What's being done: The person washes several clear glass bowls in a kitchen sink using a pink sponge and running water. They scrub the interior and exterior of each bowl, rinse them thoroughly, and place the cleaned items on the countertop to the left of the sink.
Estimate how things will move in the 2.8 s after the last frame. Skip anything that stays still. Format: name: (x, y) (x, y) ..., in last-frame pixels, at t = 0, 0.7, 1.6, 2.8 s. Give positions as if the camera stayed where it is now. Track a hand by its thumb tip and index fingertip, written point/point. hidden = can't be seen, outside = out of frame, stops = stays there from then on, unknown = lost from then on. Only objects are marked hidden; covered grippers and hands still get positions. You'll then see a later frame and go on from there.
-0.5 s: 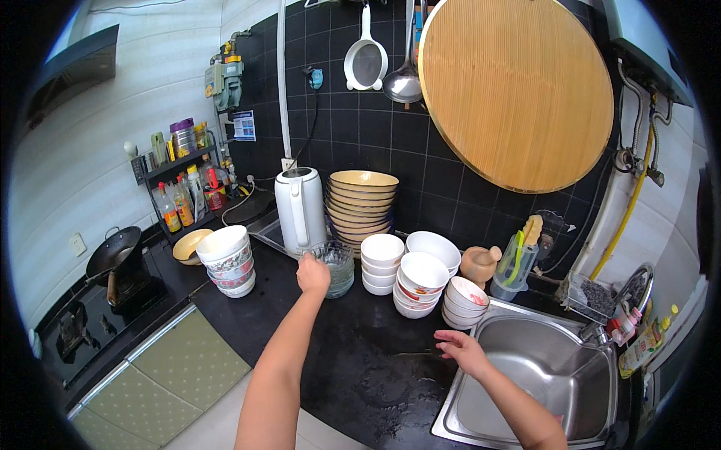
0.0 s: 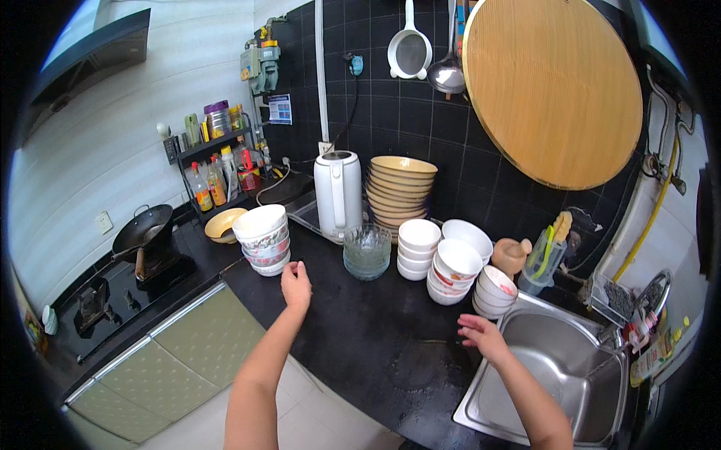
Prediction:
stack of white bowls with red pattern inside: (495, 292) (495, 292) (490, 296) (619, 243)
left hand: (301, 263)/(299, 267) (371, 295)/(361, 281) (483, 299)/(462, 317) (598, 254)/(602, 209)
right hand: (465, 330)/(462, 317) (502, 346)/(511, 322) (486, 316)/(484, 318) (615, 262)/(643, 229)

